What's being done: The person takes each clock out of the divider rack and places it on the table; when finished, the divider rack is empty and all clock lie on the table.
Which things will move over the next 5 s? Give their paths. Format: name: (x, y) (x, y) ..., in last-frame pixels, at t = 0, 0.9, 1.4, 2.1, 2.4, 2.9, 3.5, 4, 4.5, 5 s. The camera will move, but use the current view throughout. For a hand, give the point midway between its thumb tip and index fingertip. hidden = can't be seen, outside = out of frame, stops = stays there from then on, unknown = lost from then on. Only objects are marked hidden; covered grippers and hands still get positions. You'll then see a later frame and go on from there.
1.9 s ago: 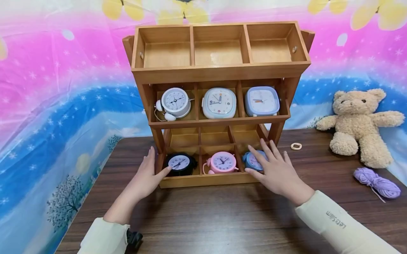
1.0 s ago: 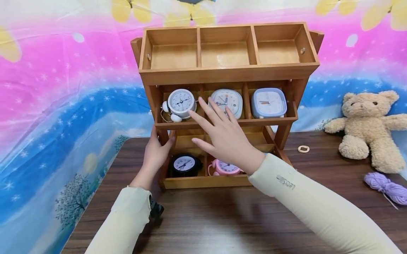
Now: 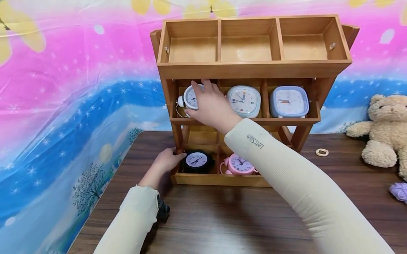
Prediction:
white twin-bell alarm clock: (195, 98) (194, 98) (192, 98) (189, 112) (189, 122) (193, 154) (190, 185) (188, 193) (188, 196) (186, 199)
right hand: (186, 97) (184, 95) (183, 93) (179, 108) (178, 120) (182, 151) (180, 180) (179, 187) (179, 191) (178, 193)

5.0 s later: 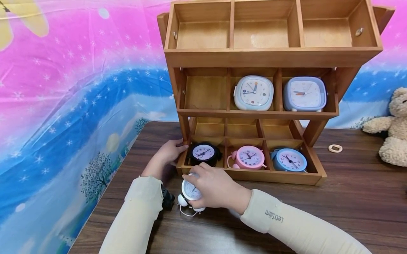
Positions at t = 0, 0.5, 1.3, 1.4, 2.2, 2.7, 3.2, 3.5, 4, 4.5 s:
right hand: (184, 187) (185, 187) (183, 164) (186, 155) (217, 105) (234, 90) (242, 89) (241, 92) (237, 93) (236, 90)

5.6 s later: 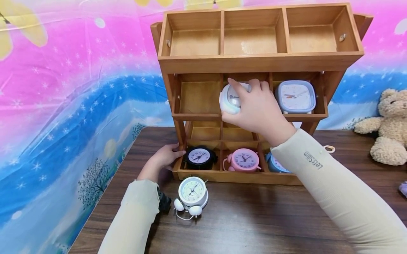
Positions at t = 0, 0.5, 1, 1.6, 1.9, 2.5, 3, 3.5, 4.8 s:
white and pale blue rounded clock: (237, 99) (232, 118) (230, 146) (232, 171) (234, 179) (235, 190) (236, 193) (238, 195) (242, 198)
right hand: (221, 97) (217, 116) (215, 145) (216, 168) (218, 176) (218, 186) (219, 191) (220, 194) (225, 197)

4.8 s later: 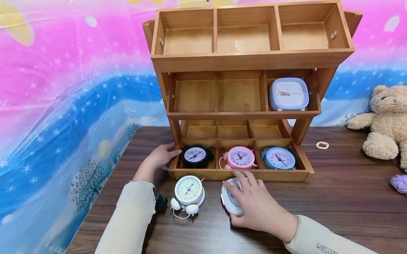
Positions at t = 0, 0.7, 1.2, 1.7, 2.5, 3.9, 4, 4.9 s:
lavender square clock: (289, 95) (289, 95) (289, 95) (289, 95) (288, 95) (288, 92) (288, 94) (286, 131)
right hand: (221, 195) (222, 182) (247, 128) (266, 95) (275, 91) (276, 86) (276, 87) (273, 127)

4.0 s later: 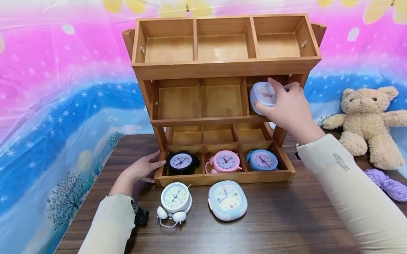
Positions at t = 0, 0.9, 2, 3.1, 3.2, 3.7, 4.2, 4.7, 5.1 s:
lavender square clock: (266, 98) (266, 132) (272, 181) (276, 188) stops
right hand: (256, 91) (255, 129) (261, 176) (263, 183) (263, 183) (263, 183) (262, 182) (238, 169) (210, 169)

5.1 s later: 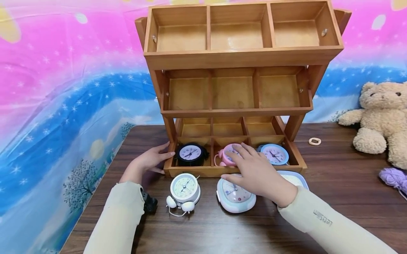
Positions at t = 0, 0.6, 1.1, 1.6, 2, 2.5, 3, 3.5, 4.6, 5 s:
black round alarm clock: (191, 155) (191, 155) (190, 154) (189, 154) (189, 154) (189, 153) (188, 150) (187, 146) (185, 177) (183, 197)
right hand: (219, 162) (194, 151) (185, 148) (182, 151) (181, 152) (183, 153) (182, 149) (181, 143) (177, 173) (175, 193)

